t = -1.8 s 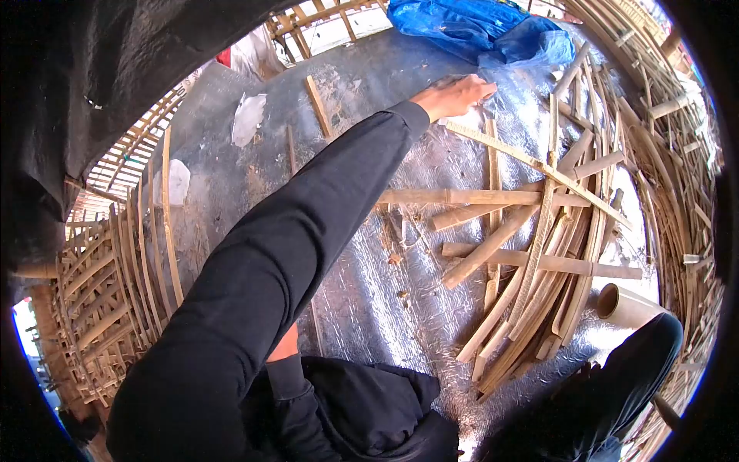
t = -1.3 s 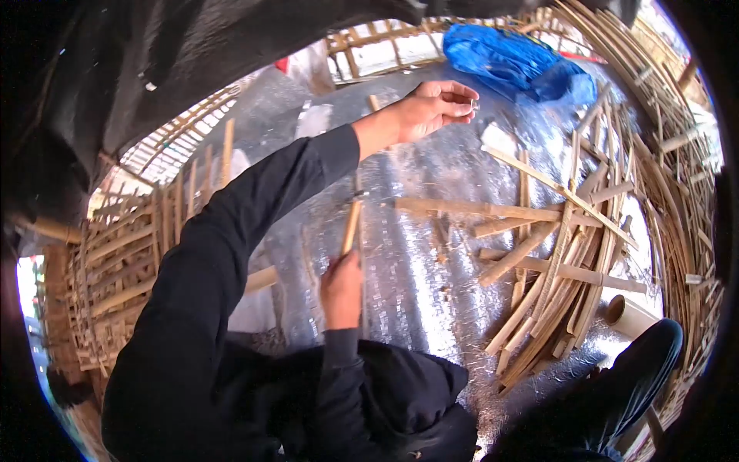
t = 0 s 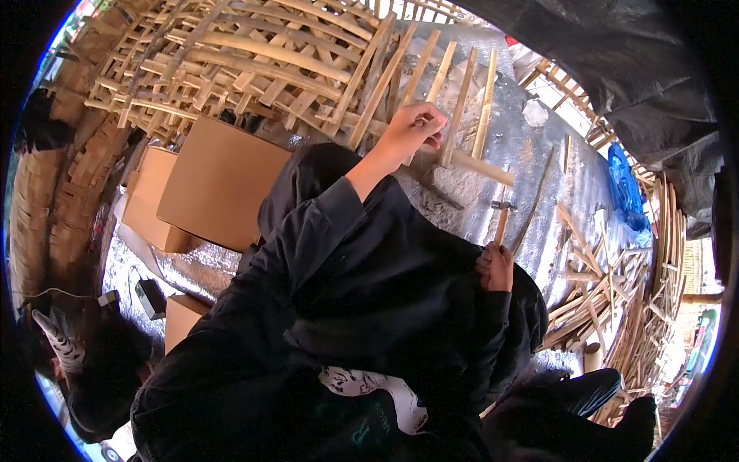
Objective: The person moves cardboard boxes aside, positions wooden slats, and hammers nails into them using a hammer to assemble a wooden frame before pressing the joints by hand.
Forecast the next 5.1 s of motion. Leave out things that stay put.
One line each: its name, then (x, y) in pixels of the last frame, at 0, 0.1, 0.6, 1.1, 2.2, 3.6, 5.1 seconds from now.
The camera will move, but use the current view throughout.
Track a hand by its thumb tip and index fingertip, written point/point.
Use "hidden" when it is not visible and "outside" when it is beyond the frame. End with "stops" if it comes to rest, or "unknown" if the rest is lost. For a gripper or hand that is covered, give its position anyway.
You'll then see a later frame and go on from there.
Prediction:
claw hammer with wooden handle: (502, 224) (502, 224) (501, 223) (500, 222) (501, 222) (493, 221) (415, 199)
cardboard box with white label: (224, 182) (224, 182) (224, 182) (224, 182) (224, 182) (218, 183) (132, 187)
left hand: (442, 121)/(442, 128) (438, 113)/(440, 120) (430, 109)/(434, 119) (431, 121)/(422, 130) (447, 124)/(441, 133) (208, 221)/(223, 215) (118, 214)/(131, 215)
right hand: (491, 242)/(490, 248) (492, 240)/(492, 247) (491, 240)/(491, 243) (491, 238)/(490, 243) (489, 237)/(492, 245) (481, 232)/(484, 239) (400, 232)/(408, 226)

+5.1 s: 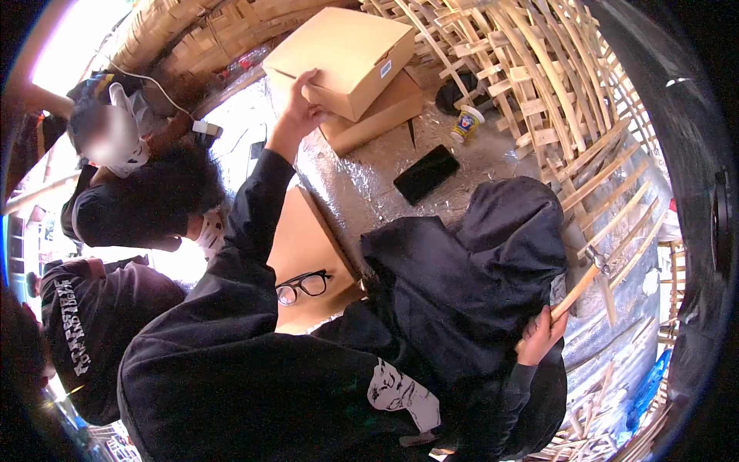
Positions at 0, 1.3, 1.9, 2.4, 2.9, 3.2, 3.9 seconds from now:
claw hammer with wooden handle: (575, 292) (578, 317) (587, 324) (603, 360) (602, 357) stops
left hand: (306, 71)/(319, 83) (532, 170)/(529, 162) (590, 213)/(591, 205) (595, 221)/(591, 218) (605, 246)/(597, 244) (602, 240)/(597, 239) (596, 260)/(592, 260)
right hand: (548, 306)/(553, 305) (551, 336)/(558, 335) (556, 341)/(563, 343) (579, 363)/(580, 368) (579, 360)/(580, 364) stops

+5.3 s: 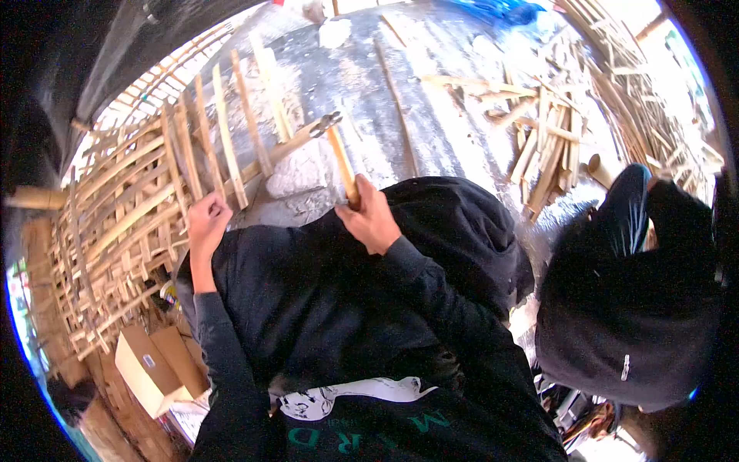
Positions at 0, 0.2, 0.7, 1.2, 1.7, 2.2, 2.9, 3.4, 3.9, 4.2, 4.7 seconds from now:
claw hammer with wooden handle: (342, 161) (342, 161) (345, 155) (361, 87) (354, 81) (345, 88) (340, 90) (341, 92) (341, 94) (340, 94) (354, 91)
pale wooden slat: (270, 88) (270, 88) (270, 88) (270, 88) (270, 88) (270, 88) (267, 88) (260, 103) stops
left hand: (225, 211)/(222, 214) (226, 209)/(223, 211) (227, 201)/(226, 206) (229, 160)/(208, 158) (238, 163)/(214, 150) (247, 137)/(244, 141) (284, 129)/(268, 121) (283, 141)/(279, 137) (284, 145)/(264, 129) (287, 144)/(269, 129) (241, 148)/(249, 131)
right hand: (342, 206)/(355, 195) (340, 208)/(350, 198) (346, 201)/(357, 197) (357, 118)/(372, 118) (342, 114)/(361, 118) (339, 120)/(356, 118) (340, 120)/(354, 119) (342, 125)/(355, 121) (338, 124)/(354, 122) (339, 123)/(354, 122) (349, 122)/(365, 121)

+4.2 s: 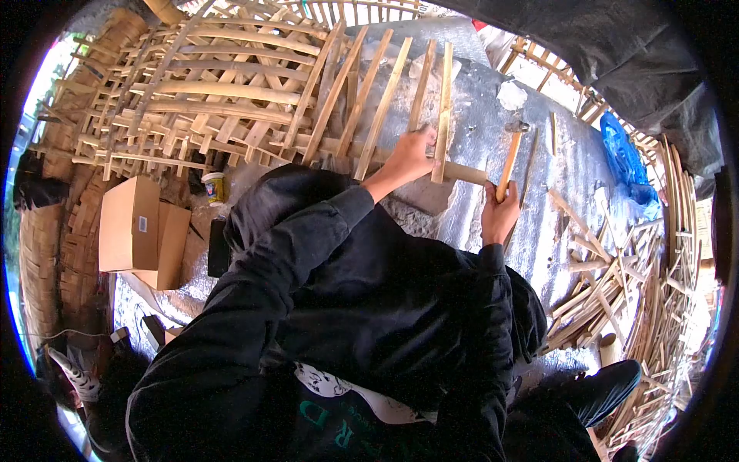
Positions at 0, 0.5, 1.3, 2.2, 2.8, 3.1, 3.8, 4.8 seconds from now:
claw hammer with wooden handle: (509, 163) (521, 171) (504, 205) (481, 203) (454, 224) (437, 230) (436, 226) (437, 224)
small metal nails: hidden hidden (407, 156) (416, 164) (412, 173) (408, 181) hidden hidden
left hand: (439, 161)/(434, 136) (408, 133)/(423, 125) (426, 164)/(427, 162) (425, 173)/(424, 161) (416, 185)/(417, 176) (412, 190)/(412, 179) stops
right hand: (491, 183)/(501, 191) (499, 189)/(509, 198) (481, 230)/(490, 242) (464, 233)/(475, 239) (444, 255)/(455, 256) (432, 260)/(444, 260) (432, 255)/(442, 255) (432, 255)/(443, 254)

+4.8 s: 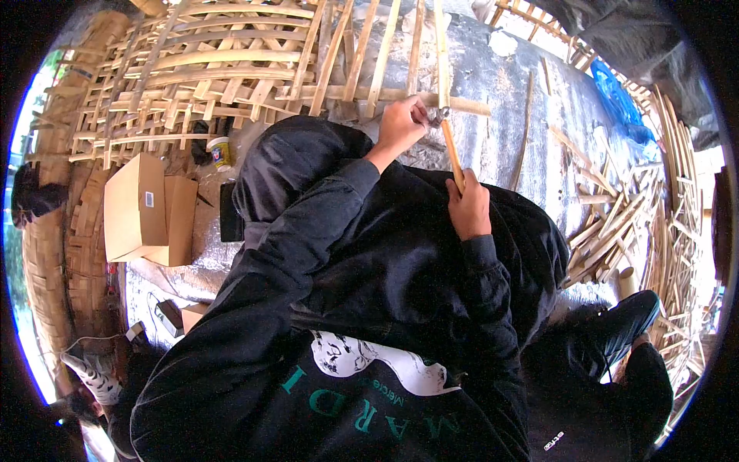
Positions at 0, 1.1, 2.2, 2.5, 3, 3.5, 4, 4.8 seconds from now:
claw hammer with wooden handle: (451, 150) (450, 153) (451, 154) (451, 154) (454, 145) (456, 142) (453, 145) (492, 142)
left hand: (424, 124)/(423, 116) (423, 122)/(405, 103) (425, 123)/(399, 114) (425, 124)/(400, 113) (425, 123)/(400, 115) (419, 120)/(402, 117) (414, 117)/(396, 118) (426, 131)/(432, 118)
right hand: (451, 180)/(461, 179) (452, 182)/(461, 178) (451, 180)/(460, 178) (450, 181)/(459, 179) (450, 177)/(458, 174) (450, 177)/(459, 174) (450, 177)/(459, 173) (482, 167)/(490, 173)

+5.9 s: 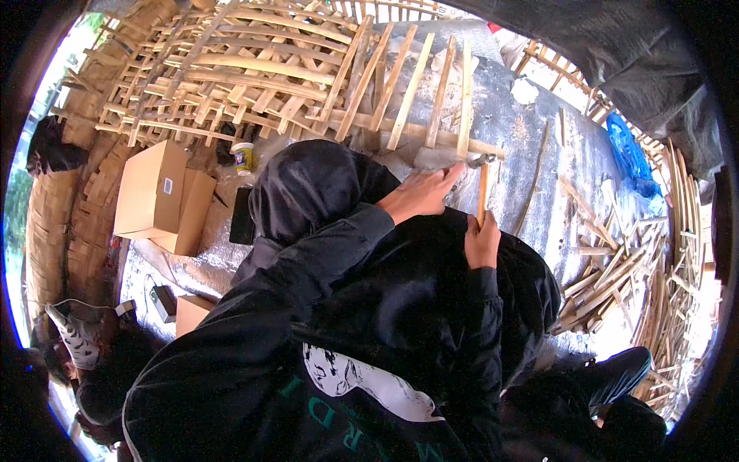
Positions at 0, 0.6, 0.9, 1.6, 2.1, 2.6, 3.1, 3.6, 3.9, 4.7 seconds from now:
claw hammer with wooden handle: (483, 192) (473, 187) (469, 186) (479, 188) (472, 187) (485, 187) (471, 187) (474, 187) (476, 182) (467, 188)
left hand: (441, 194)/(460, 163) (441, 167)/(436, 162) (442, 166)/(434, 162) (436, 165)/(431, 161) (429, 168)/(430, 162) (429, 167)/(430, 162) (432, 172)/(430, 165) (432, 172)/(431, 166) (432, 173)/(435, 165) (432, 173)/(439, 160)
right hand: (474, 215)/(481, 219) (466, 210)/(469, 219) (465, 207)/(467, 218) (470, 209)/(470, 221) (465, 209)/(463, 223) (474, 210)/(474, 223) (463, 207)/(466, 220) (466, 211)/(469, 223) (466, 205)/(469, 214) (460, 216)/(469, 221)

